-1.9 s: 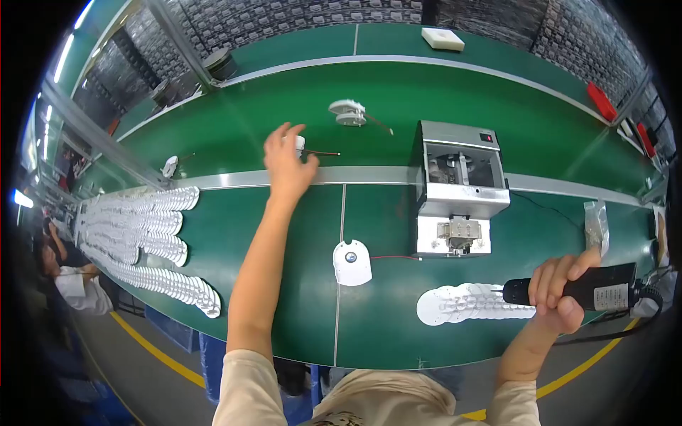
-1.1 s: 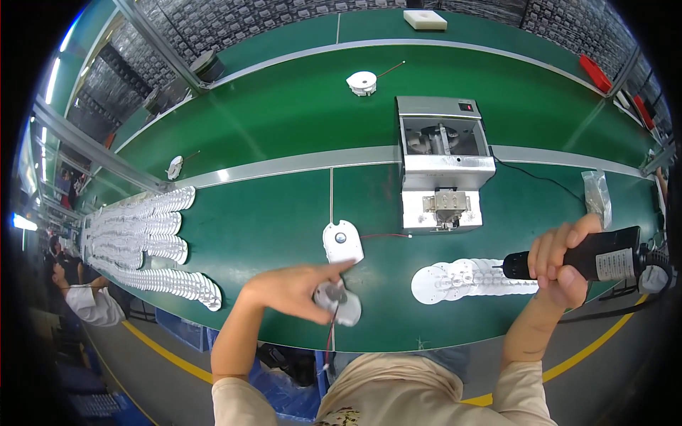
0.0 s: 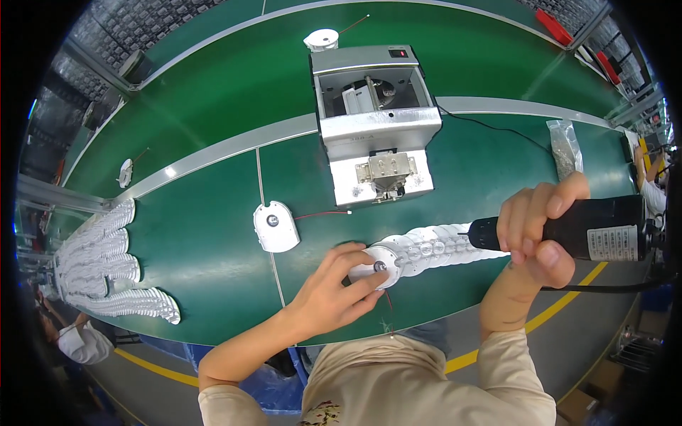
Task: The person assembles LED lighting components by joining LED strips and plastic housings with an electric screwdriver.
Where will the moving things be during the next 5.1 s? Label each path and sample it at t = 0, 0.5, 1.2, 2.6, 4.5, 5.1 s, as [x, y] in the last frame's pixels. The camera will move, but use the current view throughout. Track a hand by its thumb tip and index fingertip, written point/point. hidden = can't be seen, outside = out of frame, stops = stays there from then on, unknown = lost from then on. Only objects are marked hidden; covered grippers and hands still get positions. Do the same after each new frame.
black electric screwdriver: [563, 230] [555, 224] [481, 122] [434, 266] [450, 306] [502, 277]
right hand: [542, 252]/[560, 199] [537, 244]/[551, 192] [450, 125]/[446, 59] [377, 281]/[395, 237] [405, 322]/[425, 283] [476, 310]/[496, 239]

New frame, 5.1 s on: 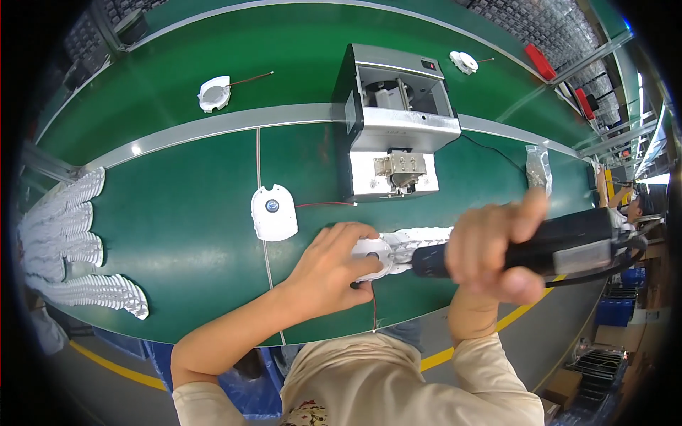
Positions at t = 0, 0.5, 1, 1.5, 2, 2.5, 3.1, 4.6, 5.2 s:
black electric screwdriver: [522, 249] [534, 228] [530, 229] [543, 224] [542, 227] [544, 224] [539, 223] [516, 145] [500, 202]
white plastic LED housing with red wire: [372, 259] [218, 142] [196, 87] stops
white plastic LED housing with red wire: [214, 94] [214, 94] [253, 83] [288, 254] [385, 263] [400, 248] [393, 252] [379, 259] [374, 258]
left hand: [361, 284]/[373, 269] [217, 162]/[214, 131] [260, 98]/[250, 79] [241, 275]/[249, 206] [361, 290]/[370, 279] [375, 277]/[388, 266] [374, 282]/[387, 268] stops
right hand: [503, 278]/[517, 222] [526, 249]/[532, 201] [515, 246]/[522, 203] [529, 237]/[539, 198] [527, 242]/[535, 199] [525, 241]/[533, 197] [522, 239]/[529, 194] [493, 141]/[493, 93] [486, 215]/[496, 167]

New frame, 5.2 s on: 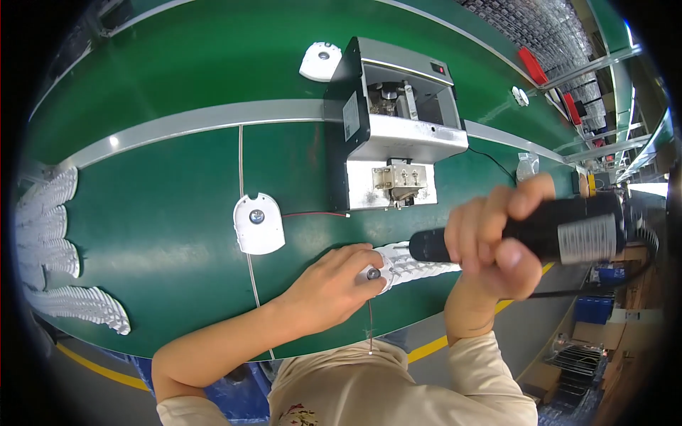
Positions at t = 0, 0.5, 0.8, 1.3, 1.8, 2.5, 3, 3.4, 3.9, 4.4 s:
black electric screwdriver: [522, 234] [496, 262] [494, 272] [533, 201] [514, 143] [531, 188] [517, 184] [505, 278] [489, 317] [533, 287]
right hand: [508, 247]/[521, 195] [458, 281]/[482, 236] [439, 291]/[464, 251] [549, 206]/[556, 142] [507, 143]/[502, 102] [540, 188]/[551, 129] [512, 184]/[519, 135] [490, 301]/[512, 254] [454, 335]/[485, 302] [521, 314]/[538, 266]

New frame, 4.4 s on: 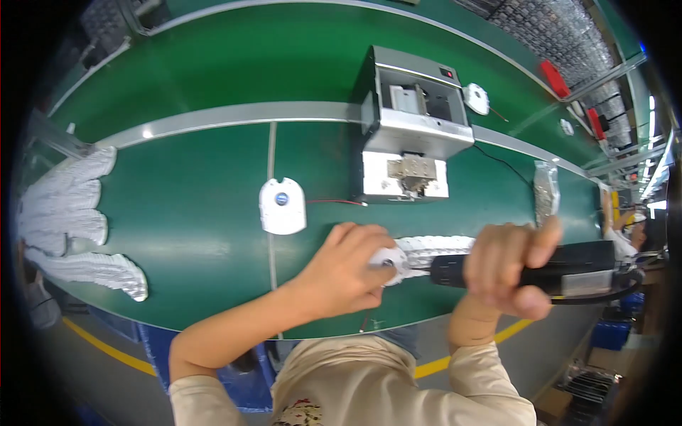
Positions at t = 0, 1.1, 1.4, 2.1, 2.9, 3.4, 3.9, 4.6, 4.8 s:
black electric screwdriver: [527, 269] [543, 239] [542, 235] [545, 239] [544, 207] [515, 153] [494, 228] [467, 243] [469, 246]
white plastic LED housing with red wire: [387, 264] [338, 54] stops
white plastic LED housing with red wire: [282, 206] [282, 213] [374, 266] [388, 263] [383, 263] [366, 262] [372, 265] stops
left hand: [372, 290]/[391, 273] [288, 234]/[280, 214] [365, 285]/[376, 273] [380, 283]/[398, 275] [385, 285]/[390, 275] [363, 281]/[369, 273] stops
right hand: [515, 297]/[532, 250] [519, 252]/[526, 215] [512, 254]/[524, 213] [510, 253]/[521, 214] [511, 219]/[521, 173] [490, 153]/[494, 109] [472, 245]/[497, 200] [419, 267]/[446, 223] [411, 264]/[430, 227]

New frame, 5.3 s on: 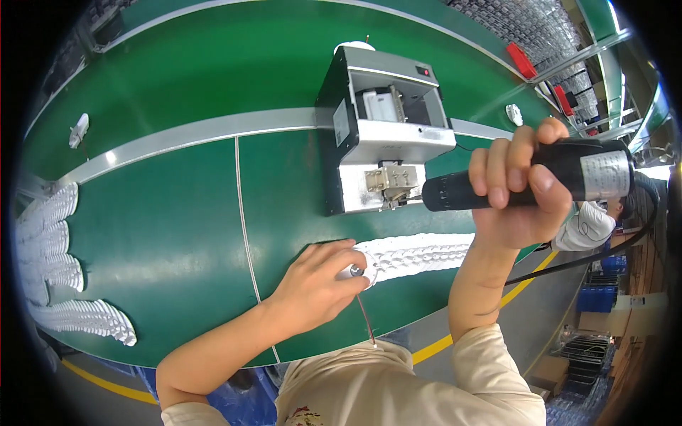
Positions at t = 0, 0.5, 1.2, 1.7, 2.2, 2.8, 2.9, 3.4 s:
black electric screwdriver: [529, 179] [509, 156] [483, 274] [474, 298] [527, 264] [530, 255] [530, 256] [537, 245]
white plastic LED housing with red wire: [354, 269] [354, 269] [358, 269] [362, 270] [355, 267] [238, 66] stops
white plastic LED housing with red wire: [79, 130] [79, 130] [79, 130] [79, 130] [79, 130] [79, 130] [131, 93] [164, 110]
left hand: [349, 292]/[362, 284] [349, 293]/[363, 284] [348, 294]/[363, 285] [350, 299]/[365, 288] [343, 294]/[358, 277] [155, 115]/[144, 84] [136, 119]/[126, 94] [152, 133]/[139, 101]
right hand: [543, 178]/[542, 123] [493, 151]/[493, 110] [461, 296]/[480, 252] [424, 321]/[449, 284] [529, 291]/[549, 237] [511, 289]/[527, 241] [512, 289]/[526, 243] [524, 268]/[534, 228]

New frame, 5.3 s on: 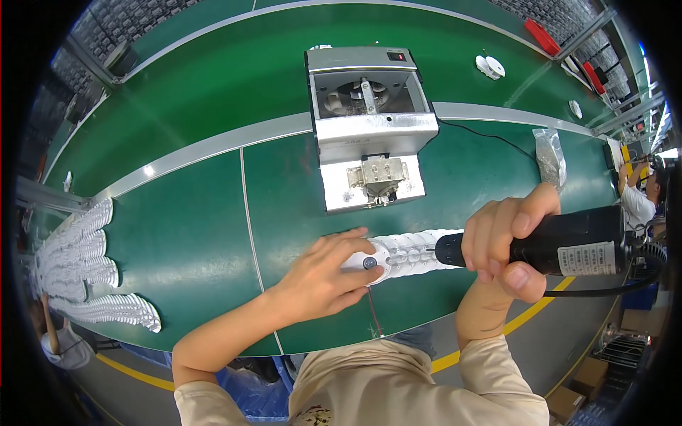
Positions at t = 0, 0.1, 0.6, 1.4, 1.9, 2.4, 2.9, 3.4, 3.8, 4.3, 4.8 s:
black electric screwdriver: [535, 245] [530, 243] [497, 149] [454, 252] [422, 259] [434, 246] [469, 135] [469, 210] [447, 275] [425, 310] [424, 309]
left hand: [358, 287]/[378, 273] [362, 288]/[378, 272] [356, 290]/[366, 279] [354, 291]/[368, 282] [361, 291]/[371, 281] [361, 291]/[370, 281] [358, 292]/[370, 279] [359, 292]/[370, 280] [360, 292]/[370, 281] [356, 299]/[365, 281] [356, 298]/[369, 268]
right hand: [507, 280]/[525, 219] [503, 279]/[521, 217] [472, 152]/[474, 80] [445, 290]/[473, 214] [392, 283]/[412, 232] [413, 280]/[427, 221] [458, 132]/[454, 79] [459, 228]/[473, 163] [433, 299]/[448, 252] [390, 339]/[413, 298] [388, 334]/[405, 297]

